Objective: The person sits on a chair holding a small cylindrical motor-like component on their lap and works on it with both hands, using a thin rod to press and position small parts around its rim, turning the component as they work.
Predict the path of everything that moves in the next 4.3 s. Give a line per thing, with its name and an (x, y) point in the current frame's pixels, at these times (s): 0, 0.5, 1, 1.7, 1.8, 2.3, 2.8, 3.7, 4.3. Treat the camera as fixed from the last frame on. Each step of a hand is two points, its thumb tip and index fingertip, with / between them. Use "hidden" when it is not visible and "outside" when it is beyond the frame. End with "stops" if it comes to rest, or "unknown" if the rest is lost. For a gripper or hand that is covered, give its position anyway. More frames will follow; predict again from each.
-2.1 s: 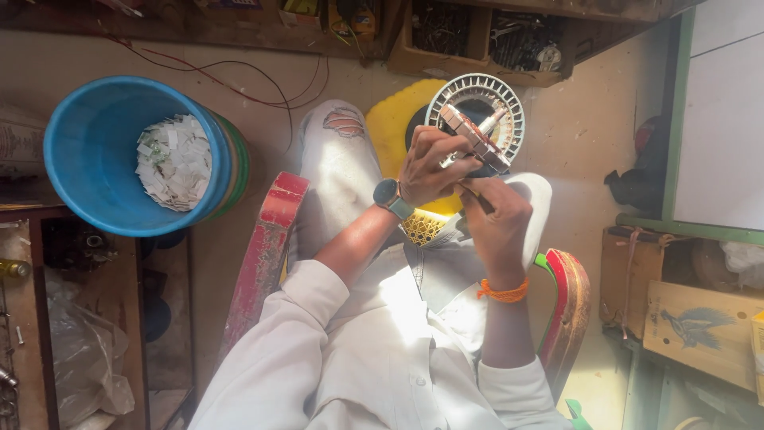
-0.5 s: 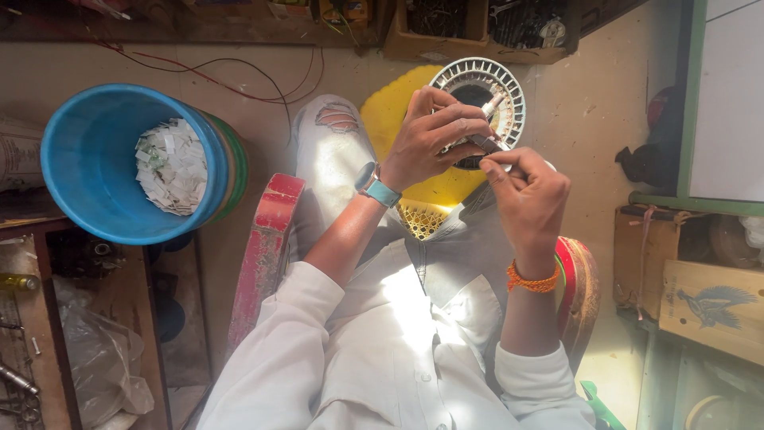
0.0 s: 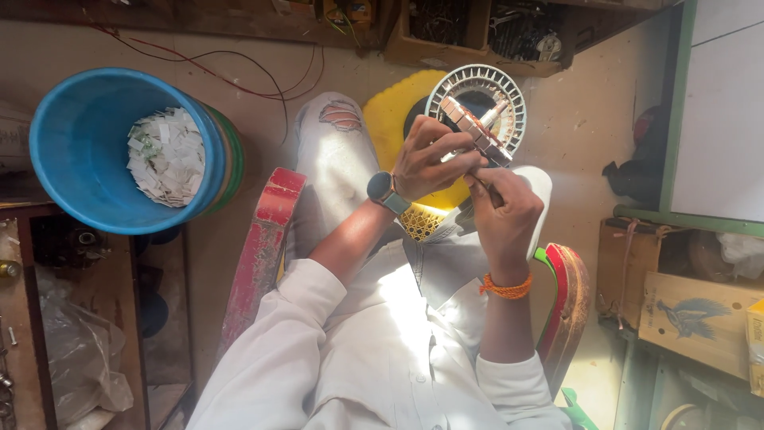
left hand: (471, 163)/(478, 156) (462, 144)/(451, 147) (480, 156)/(484, 130) (478, 163)/(487, 146) (472, 165)/(486, 154) (462, 143)/(452, 147) (465, 140)/(455, 140) (481, 159)/(489, 133) (477, 159)/(488, 136)
right hand: (467, 178)/(476, 172) (485, 118)/(484, 115) (506, 143)/(505, 140) (477, 169)/(482, 165) (478, 169)/(486, 169) (494, 139)/(499, 134) (502, 130)/(501, 125) (485, 177)/(489, 174) (517, 172)/(518, 169)

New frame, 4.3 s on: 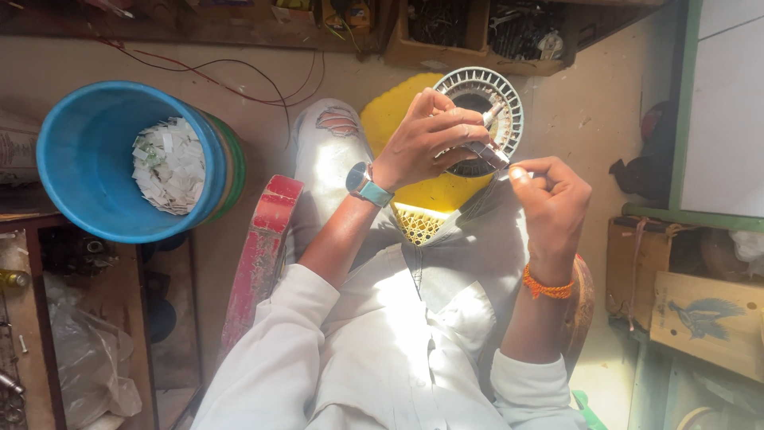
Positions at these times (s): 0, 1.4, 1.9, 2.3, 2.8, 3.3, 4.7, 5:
left hand: (475, 161)/(484, 139) (455, 146)/(443, 151) (459, 148)/(452, 145) (478, 161)/(485, 131) (480, 162)/(485, 135) (462, 146)/(446, 150) (480, 161)/(487, 135) (484, 159)/(491, 135)
right hand: (515, 174)/(516, 171) (484, 135)/(489, 135) (495, 120)/(496, 117) (519, 134)/(523, 135) (475, 177)/(482, 177) (477, 175)/(481, 172) (473, 176)/(480, 175) (478, 179)/(480, 178)

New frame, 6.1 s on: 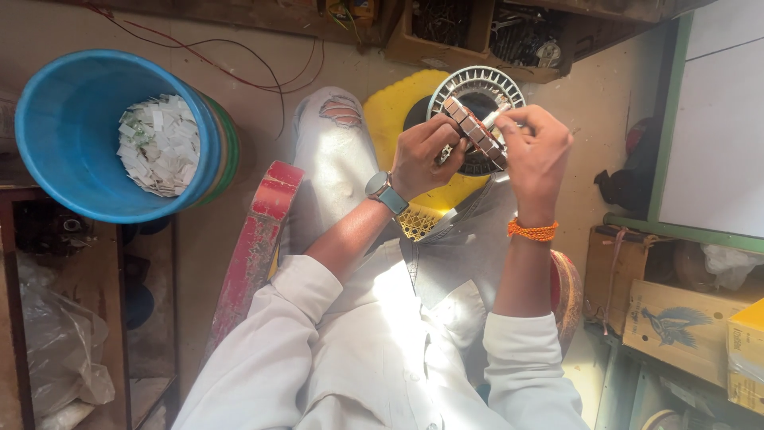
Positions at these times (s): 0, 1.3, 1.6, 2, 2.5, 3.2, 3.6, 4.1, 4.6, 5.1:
left hand: (464, 141)/(455, 141) (476, 155)/(466, 155) (466, 149)/(454, 151) (463, 143)/(452, 146) (481, 158)/(492, 134) (475, 162)/(485, 154) (462, 146)/(455, 146) (474, 148)/(469, 136) (483, 160)/(489, 135) (477, 158)/(487, 149)
right hand: (501, 119)/(504, 117) (475, 180)/(479, 172) (486, 141)/(489, 138) (498, 116)/(498, 116) (517, 158)/(521, 161) (471, 173)/(482, 177) (489, 141)/(495, 137) (512, 127)/(513, 123) (506, 166)/(510, 164) (468, 174)/(480, 178)

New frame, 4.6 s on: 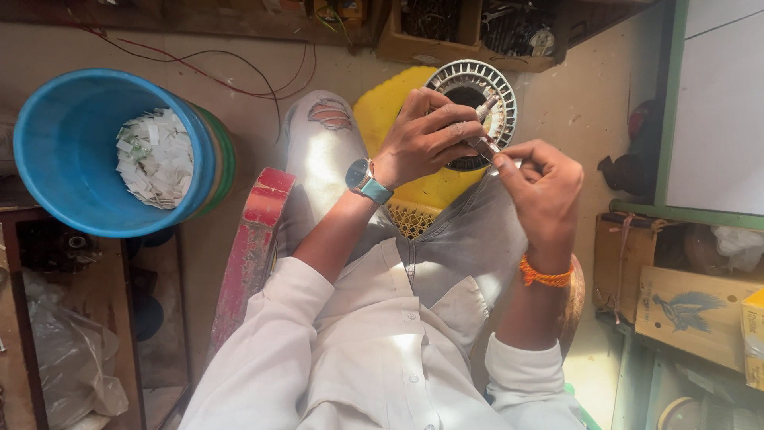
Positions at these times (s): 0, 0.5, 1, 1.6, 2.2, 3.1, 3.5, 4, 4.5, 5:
left hand: (475, 154)/(480, 129) (469, 153)/(477, 143) (456, 143)/(449, 145) (466, 146)/(461, 129) (470, 154)/(480, 126) (454, 137)/(450, 135) (471, 152)/(471, 131) (475, 156)/(481, 133) (473, 156)/(484, 150) (471, 151)/(476, 132)
right hand: (498, 159)/(503, 157) (461, 169)/(474, 173) (480, 139)/(486, 135) (500, 126)/(500, 129) (480, 166)/(487, 165) (481, 111)/(480, 110) (503, 129)/(504, 129) (477, 165)/(484, 164) (480, 168)/(486, 166) (483, 151)/(489, 155)

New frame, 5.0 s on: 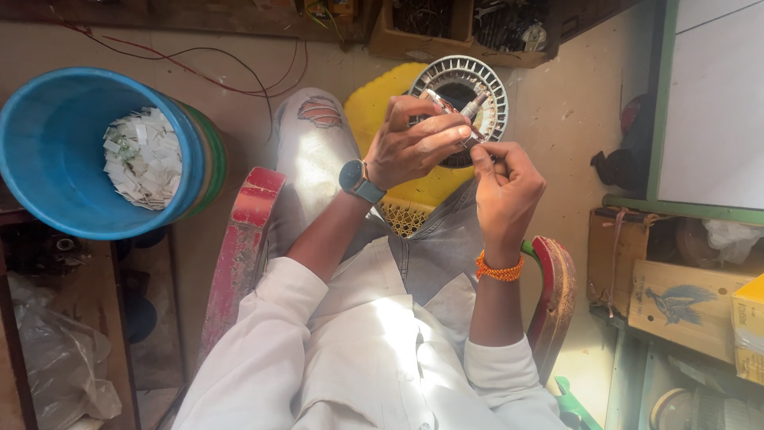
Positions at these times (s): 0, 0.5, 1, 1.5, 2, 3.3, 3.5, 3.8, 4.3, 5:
left hand: (463, 148)/(467, 130) (457, 145)/(467, 121) (452, 160)/(460, 156) (449, 138)/(442, 138) (446, 135)/(441, 135) (466, 154)/(478, 128) (469, 153)/(481, 126) (462, 152)/(476, 143) (450, 143)/(440, 143) (446, 134)/(441, 129)
right hand: (475, 148)/(481, 152) (463, 166)/(467, 166) (451, 176)/(460, 177) (477, 117)/(479, 112) (465, 101)/(464, 101) (470, 164)/(474, 162) (484, 155)/(487, 154) (454, 170)/(461, 168) (469, 121)/(472, 117) (481, 119)/(481, 117)

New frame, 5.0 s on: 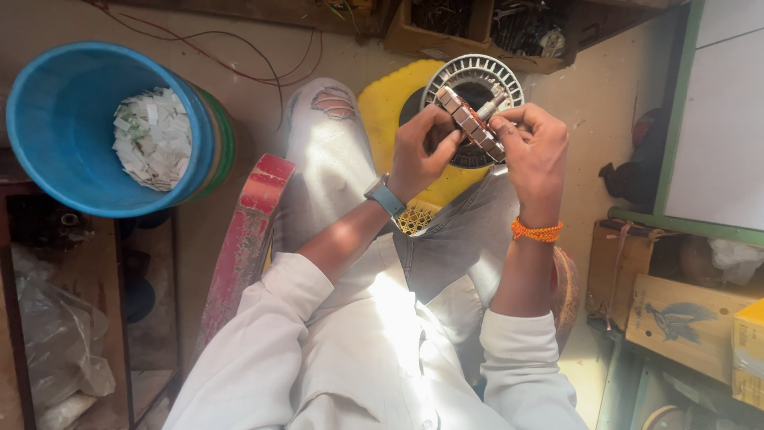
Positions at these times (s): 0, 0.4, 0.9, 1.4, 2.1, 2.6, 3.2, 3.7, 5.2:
left hand: (459, 133)/(454, 128) (478, 157)/(486, 129) (481, 155)/(489, 129) (479, 160)/(470, 155) (464, 139)/(451, 138) (479, 156)/(487, 127) (481, 152)/(489, 133) (470, 148)/(457, 149) (478, 155)/(484, 126)
right hand: (495, 121)/(496, 119) (503, 154)/(506, 156) (488, 162)/(487, 156) (478, 182)/(480, 176) (488, 112)/(486, 109) (512, 143)/(515, 142) (479, 165)/(486, 162) (481, 176)/(486, 174) (493, 167)/(498, 163)

